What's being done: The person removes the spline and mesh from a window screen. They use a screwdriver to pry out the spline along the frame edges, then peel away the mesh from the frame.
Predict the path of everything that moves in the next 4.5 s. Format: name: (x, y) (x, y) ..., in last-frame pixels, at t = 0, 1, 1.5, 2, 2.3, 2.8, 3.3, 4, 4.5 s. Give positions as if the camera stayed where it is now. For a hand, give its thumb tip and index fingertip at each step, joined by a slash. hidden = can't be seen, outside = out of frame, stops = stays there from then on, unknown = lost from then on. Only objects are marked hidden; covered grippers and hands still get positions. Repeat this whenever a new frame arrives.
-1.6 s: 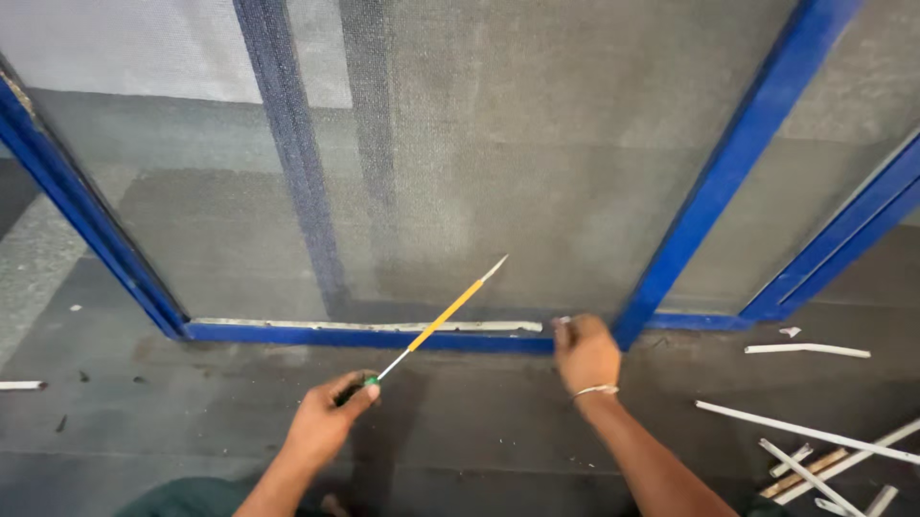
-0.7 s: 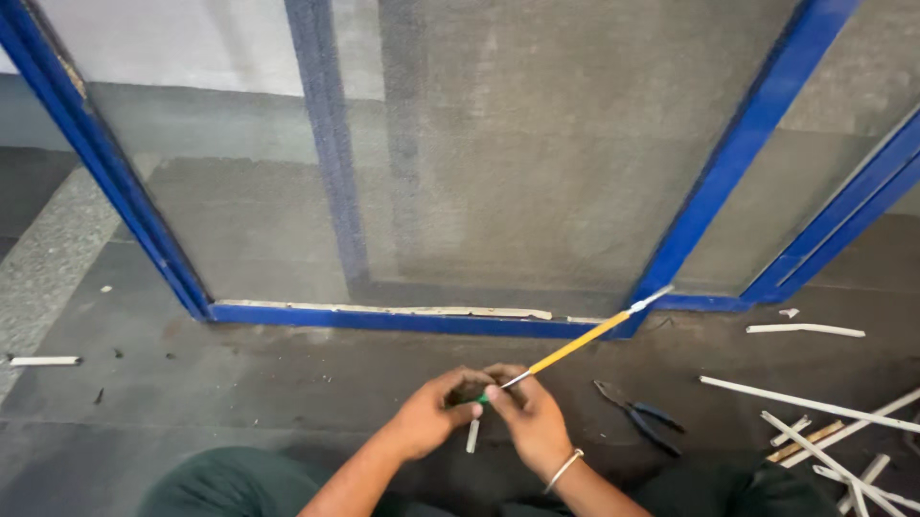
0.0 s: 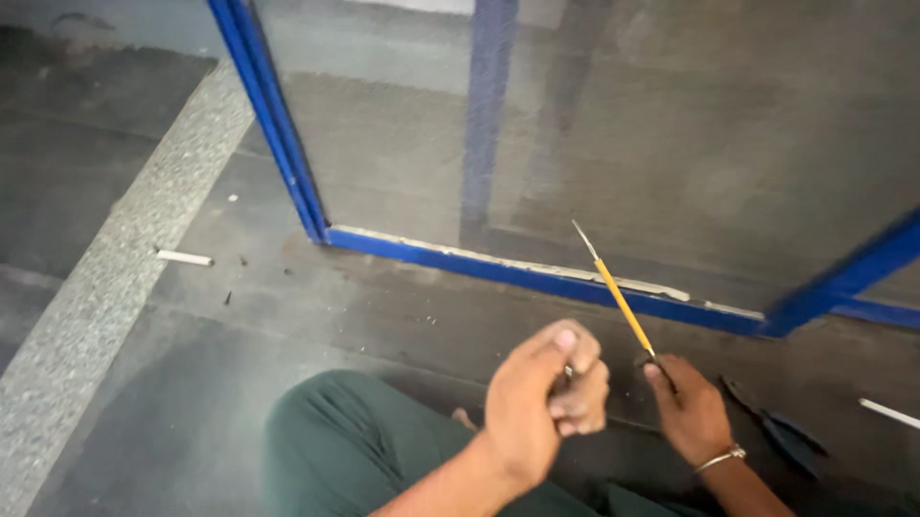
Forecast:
screwdriver with green handle and yellow shaft: (634, 325) (599, 319) (596, 317) (584, 315) (573, 313) (599, 321) (643, 307) (628, 282) (598, 216)
left hand: (561, 335)/(572, 372) (571, 357)/(595, 416) (543, 337)/(581, 443) (538, 335)/(551, 446) (520, 329)/(515, 447) (460, 231)/(464, 256) (443, 257)/(384, 228) (446, 286)/(391, 219) (449, 288)/(394, 217)
right hand: (652, 369)/(649, 363) (638, 375)/(634, 372) (636, 377)/(634, 376) (610, 366)/(613, 364) (596, 360)/(600, 360) (645, 361)/(652, 343) (703, 344)/(698, 329) (674, 317)/(671, 304) (659, 239)/(662, 239)

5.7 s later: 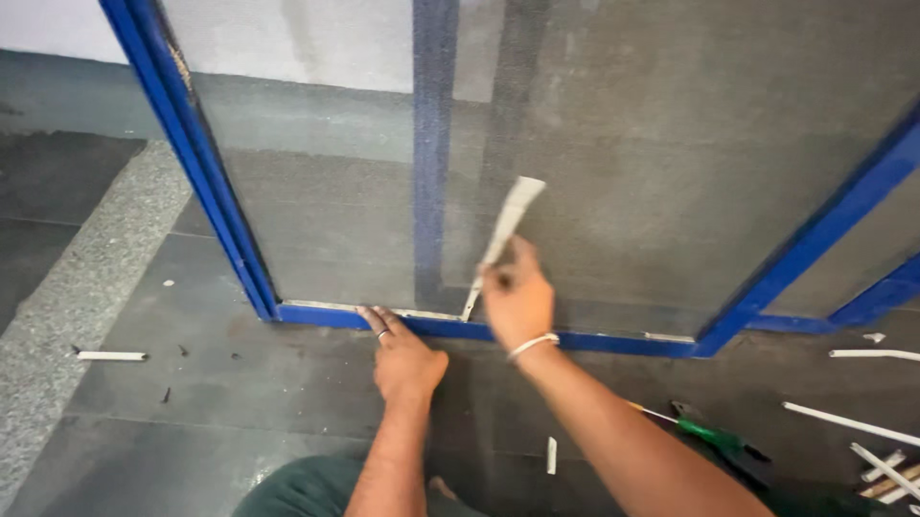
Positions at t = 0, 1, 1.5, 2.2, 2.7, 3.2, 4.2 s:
long white spline strip: (499, 241) (558, 322) (380, 288) (547, 361) (620, 407) (667, 441) outside
left hand: (431, 354)/(373, 309) (434, 362)/(374, 307) (439, 377)/(390, 327) (432, 380)/(385, 304) (458, 321)/(468, 331) (746, 516)/outside outside
right hand: (492, 270)/(517, 240) (559, 297)/(562, 308) (367, 287)/(369, 280) (562, 350)/(556, 362) (634, 377)/(623, 394) outside outside

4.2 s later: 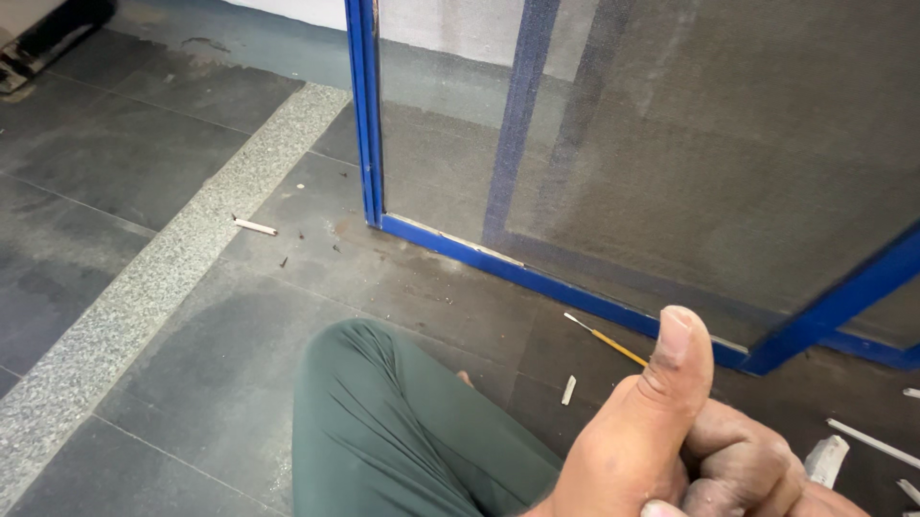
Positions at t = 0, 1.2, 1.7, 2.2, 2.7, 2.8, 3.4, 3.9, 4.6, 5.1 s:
screwdriver with green handle and yellow shaft: (632, 356) (632, 356) (673, 332) (618, 321) (650, 310) (668, 292) (770, 250) (760, 244) (761, 245) (743, 240)
blue-handled pliers: (725, 350) (725, 350) (725, 350) (725, 350) (725, 350) (725, 350) (721, 380) (708, 384) outside outside
blue-framed mesh window screen: (625, 151) (609, 143) (684, 179) (777, 177) (821, 162) stops
long white spline strip: (825, 462) (555, 399) stops
left hand: (651, 334)/(645, 513) (403, 220)/(349, 199) (449, 250)/(433, 229) (510, 288)/(475, 250) (639, 343)/(645, 322) (648, 313)/(648, 305) (751, 219)/(711, 250) (749, 216)/(734, 222) (775, 246)/(751, 258) (763, 236)/(747, 243)
right hand: (709, 504)/(677, 460) (710, 421)/(722, 384) (723, 410)/(730, 379) (661, 378)/(661, 357) (685, 370)/(690, 328) (671, 386)/(684, 339) (675, 414)/(679, 378) (672, 414)/(674, 380) outside outside

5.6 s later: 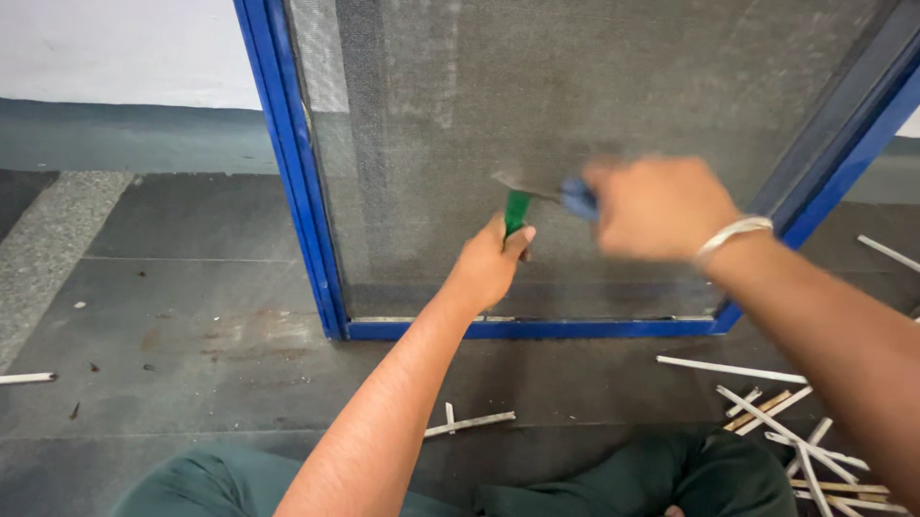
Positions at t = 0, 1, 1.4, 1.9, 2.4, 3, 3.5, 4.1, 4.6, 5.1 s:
screwdriver with green handle and yellow shaft: (507, 247) (509, 241) (510, 243) (508, 244) (494, 243) (498, 362) (517, 423) (576, 363) (583, 343) (570, 338)
blue-handled pliers: (565, 194) (736, 51) (562, 188) (587, 398) (578, 409) stops
left hand: (528, 229)/(521, 231) (533, 222)/(527, 223) (534, 220)/(526, 226) (465, 327)/(462, 300) (447, 344)/(436, 299) stops
right hand: (625, 171)/(630, 141) (617, 153)/(625, 118) (604, 225)/(607, 203) (586, 404)/(596, 375) (480, 164)/(473, 174) (486, 417)/(488, 411) (537, 475)/(530, 450) (623, 388)/(625, 373) (642, 368)/(625, 346) (617, 349)/(602, 332)

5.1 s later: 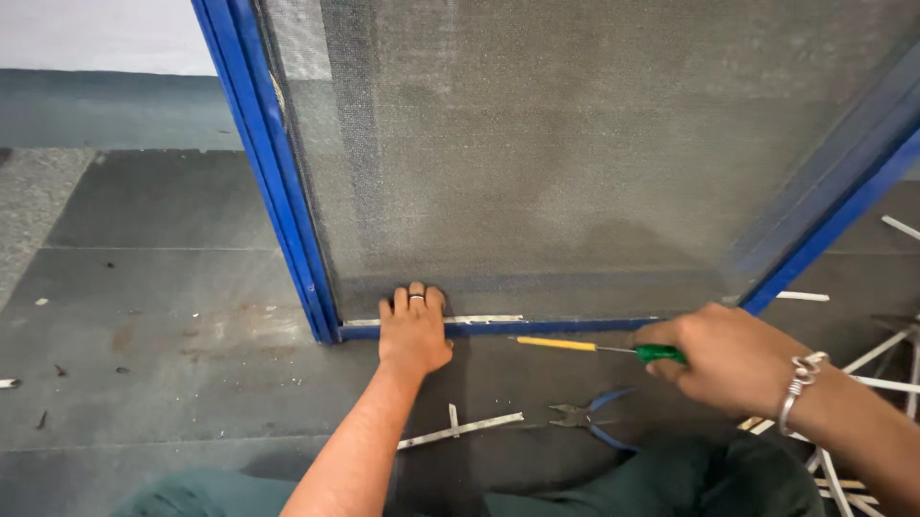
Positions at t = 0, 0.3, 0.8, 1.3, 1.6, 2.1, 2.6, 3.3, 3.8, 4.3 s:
screwdriver with green handle and yellow shaft: (589, 346) (582, 324) (571, 325) (527, 284) (510, 321) (530, 379) (549, 318) (571, 344) (570, 344) (582, 319)
blue-framed mesh window screen: (561, 151) (561, 151) (561, 151) (561, 151) (561, 151) (561, 151) (551, 135) (540, 148) stops
left hand: (449, 344)/(432, 295) (446, 343)/(431, 293) (446, 344)/(429, 290) (449, 342)/(434, 297) (449, 348)/(438, 300) (441, 369)/(435, 314) (355, 291)/(297, 277) (355, 296)/(308, 293) (354, 299)/(307, 299) (353, 301)/(301, 297)
right hand: (650, 369)/(629, 344) (650, 350)/(630, 331) (627, 350)/(616, 332) (552, 276)/(543, 266) (548, 337)/(551, 326) (562, 454)/(559, 412) (585, 345)/(578, 329) (610, 388)/(609, 365) (614, 378)/(605, 361) (628, 340)/(610, 319)

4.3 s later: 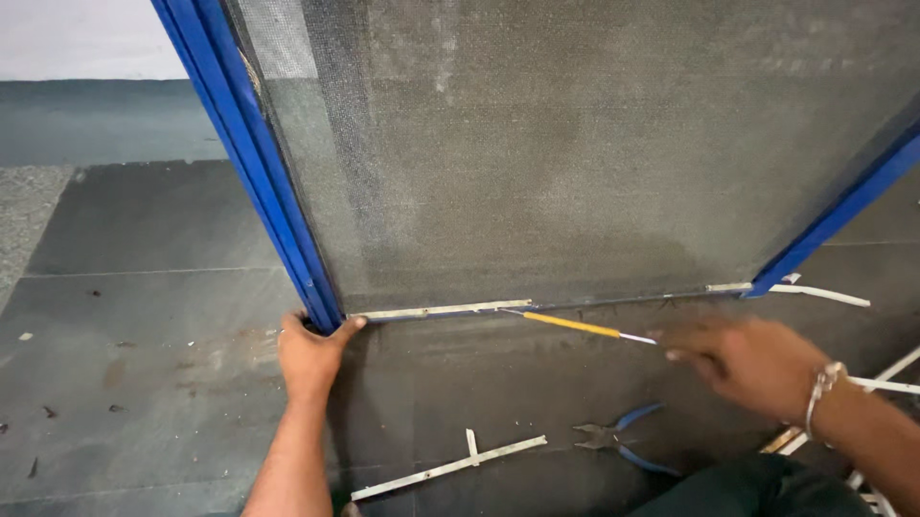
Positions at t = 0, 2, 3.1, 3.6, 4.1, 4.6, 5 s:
screwdriver with green handle and yellow shaft: (611, 333) (579, 375) (597, 347) (586, 349) (589, 322) (601, 402) (585, 368)
blue-framed mesh window screen: (568, 144) (608, 84) (571, 94) (536, 111) (569, 93) (564, 109) (570, 116)
left hand: (360, 322)/(304, 320) (405, 292)/(339, 292) (372, 313)/(322, 317) (367, 313)/(315, 314) (386, 315)/(320, 319) stops
right hand: (669, 361)/(645, 336) (634, 401)/(632, 388) (651, 389)/(648, 367) (630, 381)/(636, 367) (627, 338)/(632, 330) (637, 436)/(628, 407) (653, 431)/(638, 390)

